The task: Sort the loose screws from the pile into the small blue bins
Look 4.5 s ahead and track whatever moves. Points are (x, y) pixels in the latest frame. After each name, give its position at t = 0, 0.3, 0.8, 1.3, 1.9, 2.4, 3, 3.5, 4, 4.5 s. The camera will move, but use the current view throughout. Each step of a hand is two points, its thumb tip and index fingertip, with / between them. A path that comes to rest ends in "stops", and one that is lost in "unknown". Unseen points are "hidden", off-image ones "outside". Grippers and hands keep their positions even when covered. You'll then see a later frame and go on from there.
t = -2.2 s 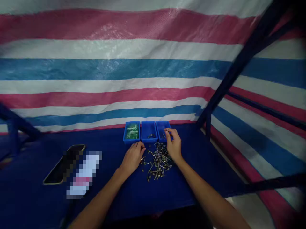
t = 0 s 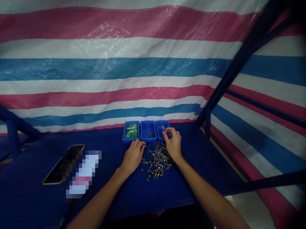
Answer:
silver screw: (145, 146) (145, 144) (147, 144) (149, 143) (158, 135) (157, 137) (159, 134) stops
left hand: (144, 146)/(147, 145) (144, 145)/(147, 143) (145, 145)/(148, 143) (147, 146)/(148, 141) (145, 145)/(146, 147) (145, 145)/(146, 147) (148, 159)/(149, 157) (146, 156)/(147, 156) (147, 148)/(148, 149) (144, 146)/(148, 143)
right hand: (164, 132)/(165, 131) (164, 133)/(164, 131) (150, 145)/(148, 142) (152, 143)/(151, 144) (159, 135)/(161, 137) (158, 136)/(161, 139) (160, 135)/(158, 135) (159, 136)/(156, 136) (159, 136)/(156, 135) (161, 135)/(156, 133)

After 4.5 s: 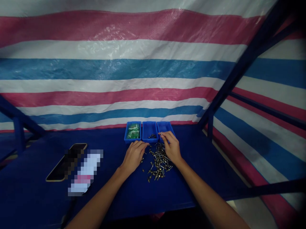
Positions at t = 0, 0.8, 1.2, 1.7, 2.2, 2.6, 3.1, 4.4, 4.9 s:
silver screw: (149, 145) (146, 144) (147, 144) (146, 145) (146, 145) (147, 146) (149, 144) (166, 134) (165, 134)
right hand: (163, 136)/(158, 134) (161, 137)/(162, 137) (161, 136)/(163, 138) (162, 136)/(160, 135) (167, 133)/(168, 132) (166, 134)/(165, 134) (153, 146)/(152, 147) (164, 134)/(163, 134) (163, 135)/(162, 134)

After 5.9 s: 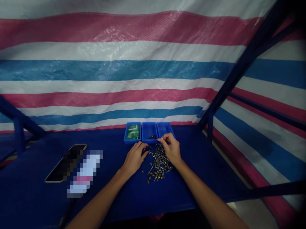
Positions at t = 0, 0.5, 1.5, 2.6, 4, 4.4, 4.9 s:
silver screw: (159, 139) (162, 133) (161, 137) hidden hidden hidden hidden
brass-headed screw: hidden hidden hidden (148, 145) (145, 142) (142, 141) (141, 144)
left hand: (147, 151)/(149, 147) (146, 149)/(146, 146) (144, 149)/(146, 145) (147, 146)/(149, 146) (145, 142)/(146, 140) (142, 141)/(141, 140) (141, 139)/(142, 145)
right hand: (160, 138)/(163, 140) (164, 137)/(160, 134) (162, 137)/(164, 139) (166, 134)/(165, 135) (164, 136)/(162, 135) (165, 135)/(163, 135) (167, 135)/(164, 134)

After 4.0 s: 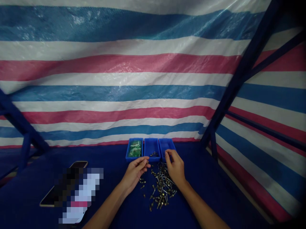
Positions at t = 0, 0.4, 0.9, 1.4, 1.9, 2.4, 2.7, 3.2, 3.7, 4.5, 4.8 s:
brass-headed screw: (147, 160) (144, 159) (143, 162) (142, 164) (146, 159) (146, 157) (149, 155) hidden hidden hidden hidden
left hand: (148, 160)/(149, 158) (145, 158)/(144, 158) (144, 157)/(145, 164) (144, 157)/(142, 167) (147, 160)/(146, 158) (148, 161)/(148, 159) (149, 159)/(148, 157) (152, 169)/(154, 164) (151, 168)/(152, 167) (150, 164)/(151, 167) (149, 163)/(148, 171)

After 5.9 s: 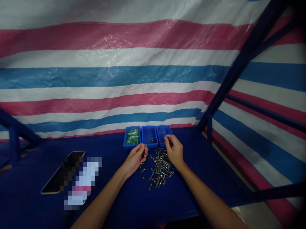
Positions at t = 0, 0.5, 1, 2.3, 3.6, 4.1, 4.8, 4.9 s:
brass-headed screw: hidden hidden hidden hidden (149, 150) (148, 149) (148, 145) (147, 144)
left hand: (145, 144)/(146, 150) (145, 144)/(144, 152) (148, 148)/(149, 150) (144, 144)/(144, 143) (149, 152)/(149, 149) (147, 150)/(148, 149) (147, 149)/(149, 145) (146, 149)/(149, 144)

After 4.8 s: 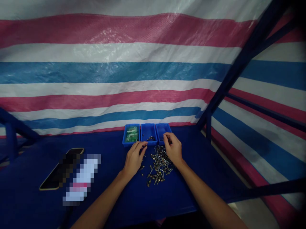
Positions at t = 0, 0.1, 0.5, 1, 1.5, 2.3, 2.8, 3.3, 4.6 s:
left hand: (146, 147)/(149, 143) (145, 147)/(148, 142) (144, 146)/(148, 143) (145, 146)/(148, 145) (148, 147)/(146, 150) (148, 146)/(150, 143) (144, 143)/(145, 142) (144, 142)/(143, 144) (146, 153)/(147, 152)

